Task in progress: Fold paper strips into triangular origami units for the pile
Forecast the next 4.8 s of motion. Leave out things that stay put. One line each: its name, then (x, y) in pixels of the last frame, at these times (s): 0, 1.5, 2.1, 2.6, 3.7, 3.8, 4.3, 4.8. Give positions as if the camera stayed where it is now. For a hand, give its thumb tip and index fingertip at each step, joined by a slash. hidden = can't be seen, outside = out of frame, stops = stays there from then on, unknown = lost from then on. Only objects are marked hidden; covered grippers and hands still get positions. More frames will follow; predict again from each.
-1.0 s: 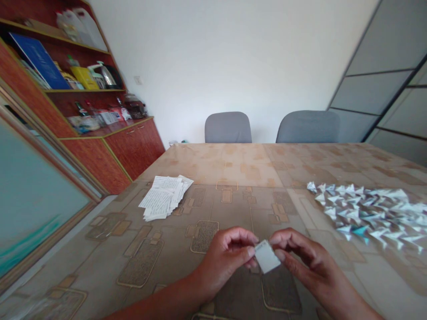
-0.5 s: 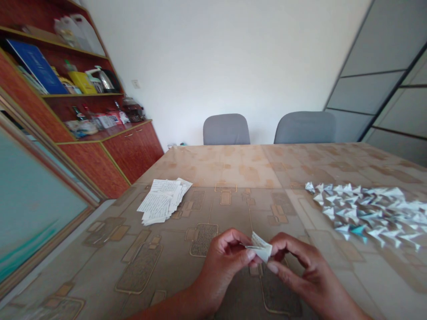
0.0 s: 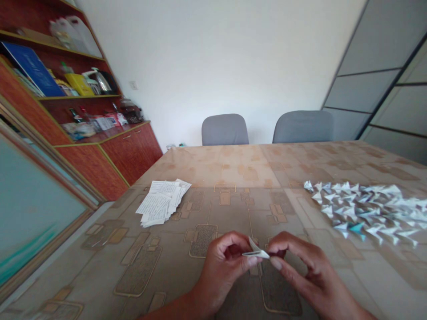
small folded white paper piece: (258, 252) (262, 254) (258, 248) (261, 256) (259, 269) (260, 270) (255, 270) (254, 270)
left hand: (262, 260)/(250, 260) (257, 259)/(251, 260) (253, 249)/(248, 251) (258, 257)/(255, 253) (261, 285)/(255, 277) (261, 284)/(256, 278) (261, 288)/(252, 284) (252, 281)/(249, 281)
right hand: (272, 257)/(272, 264) (272, 259)/(270, 264) (271, 266)/(266, 268) (271, 265)/(271, 274) (266, 271)/(269, 280) (264, 272)/(268, 281) (256, 280)/(266, 288) (259, 274)/(266, 287)

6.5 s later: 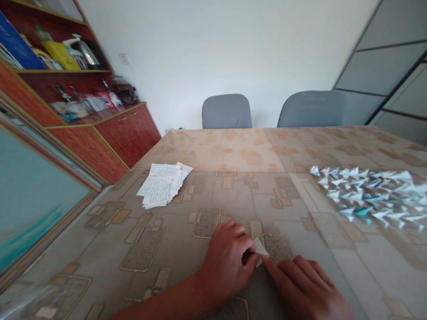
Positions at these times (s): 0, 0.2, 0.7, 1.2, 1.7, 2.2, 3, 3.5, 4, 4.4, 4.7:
small folded white paper piece: (261, 251) (260, 251) (259, 225) (258, 226) (257, 223) (259, 224) (257, 226) (258, 225) (258, 225) (262, 232) (257, 231)
left hand: (254, 255)/(251, 258) (258, 254)/(253, 257) (258, 230)/(254, 232) (253, 227)/(253, 230) (253, 225)/(251, 228) (252, 225)/(251, 228) (250, 224)/(254, 219) (252, 239)/(257, 227) (255, 241)/(258, 231) (251, 236)/(257, 234) (250, 234)/(254, 230)
right hand: (282, 285)/(263, 263) (277, 261)/(264, 248) (270, 234)/(265, 235) (265, 228)/(265, 233) (265, 228)/(266, 231) (282, 239)/(266, 232) (275, 235)/(261, 229) (276, 234)/(262, 232) (276, 229)/(262, 230) (266, 222)/(263, 226) (266, 230)/(262, 232)

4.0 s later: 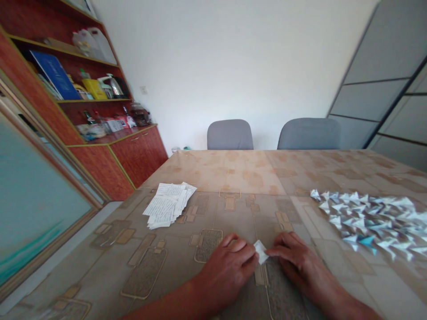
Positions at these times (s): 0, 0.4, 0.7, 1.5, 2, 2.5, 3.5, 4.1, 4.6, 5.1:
small folded white paper piece: (261, 252) (265, 259) (260, 258) (262, 266) (259, 265) (260, 266) (260, 266) (259, 259) (260, 259) (259, 264)
left hand: (258, 269)/(260, 258) (253, 263)/(260, 261) (252, 261)/(256, 257) (253, 272)/(259, 269) (254, 258)/(257, 256) (259, 260)/(259, 259) (255, 255)/(255, 256) (253, 255)/(251, 257) (253, 255)/(251, 254) (260, 256)/(256, 253)
right hand: (279, 256)/(264, 257) (268, 248)/(265, 253) (268, 256)/(265, 259) (269, 263)/(270, 272) (271, 269)/(263, 267) (271, 269)/(262, 267) (272, 276)/(259, 273) (272, 263)/(260, 260) (273, 254)/(264, 251) (267, 262)/(261, 262)

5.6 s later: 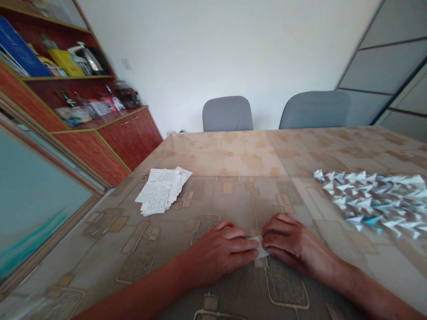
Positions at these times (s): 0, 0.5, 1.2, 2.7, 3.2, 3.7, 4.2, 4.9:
small folded white paper piece: (260, 247) (260, 248) (259, 247) (261, 237) (257, 234) (259, 236) (259, 240) (261, 246)
left hand: (253, 262)/(260, 256) (251, 261)/(259, 257) (250, 264)/(260, 258) (257, 241)/(255, 254) (255, 236)/(251, 248) (252, 240)/(249, 252) (252, 241)/(250, 250) (263, 258)/(256, 256)
right hand: (266, 247)/(265, 253) (263, 240)/(265, 246) (265, 239)/(266, 239) (263, 234)/(264, 240) (262, 238)/(269, 244) (261, 239)/(260, 236) (262, 234)/(264, 242) (268, 252)/(270, 261)

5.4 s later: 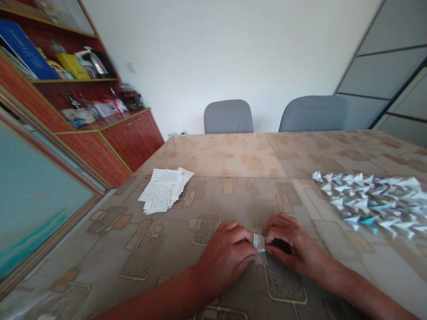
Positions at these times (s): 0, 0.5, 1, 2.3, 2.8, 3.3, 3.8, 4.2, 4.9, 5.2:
small folded white paper piece: (259, 242) (257, 242) (257, 242) (260, 241) (258, 239) (257, 230) (258, 234) (255, 231) (255, 237) (258, 241)
left hand: (258, 254)/(257, 258) (256, 256)/(258, 259) (244, 249)/(258, 256) (255, 258)/(257, 253) (246, 236)/(251, 226) (259, 236)/(260, 250) (257, 238)/(250, 248) (259, 237)/(249, 246) (256, 233)/(250, 243) (259, 237)/(254, 248)
right hand: (266, 244)/(270, 252) (269, 242)/(267, 247) (269, 242)/(267, 247) (267, 241)/(262, 234) (265, 235)/(267, 240) (263, 232)/(267, 237) (262, 236)/(266, 242) (262, 234)/(266, 238) (263, 232)/(264, 238) (263, 232)/(265, 243)

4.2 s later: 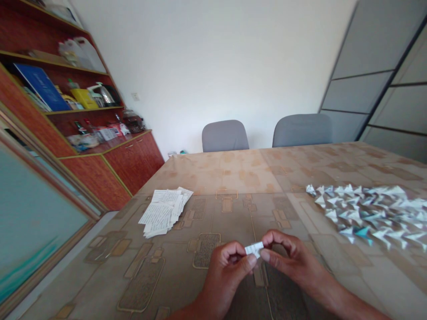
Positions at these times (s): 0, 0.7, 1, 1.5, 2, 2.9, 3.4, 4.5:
small folded white paper piece: (254, 249) (254, 255) (258, 259) (256, 258) (260, 258) (257, 265) (256, 263) (255, 251)
left hand: (257, 255)/(250, 266) (255, 251)/(250, 263) (258, 255)/(254, 267) (253, 248)/(249, 258) (260, 260)/(256, 258) (256, 257)/(251, 264) (253, 257)/(250, 263) (251, 243)/(250, 248)
right hand: (260, 251)/(265, 256) (261, 249)/(263, 256) (261, 250)/(264, 261) (262, 249)/(264, 259) (262, 252)/(268, 266) (259, 257)/(263, 271) (259, 250)/(261, 266) (265, 252)/(268, 263)

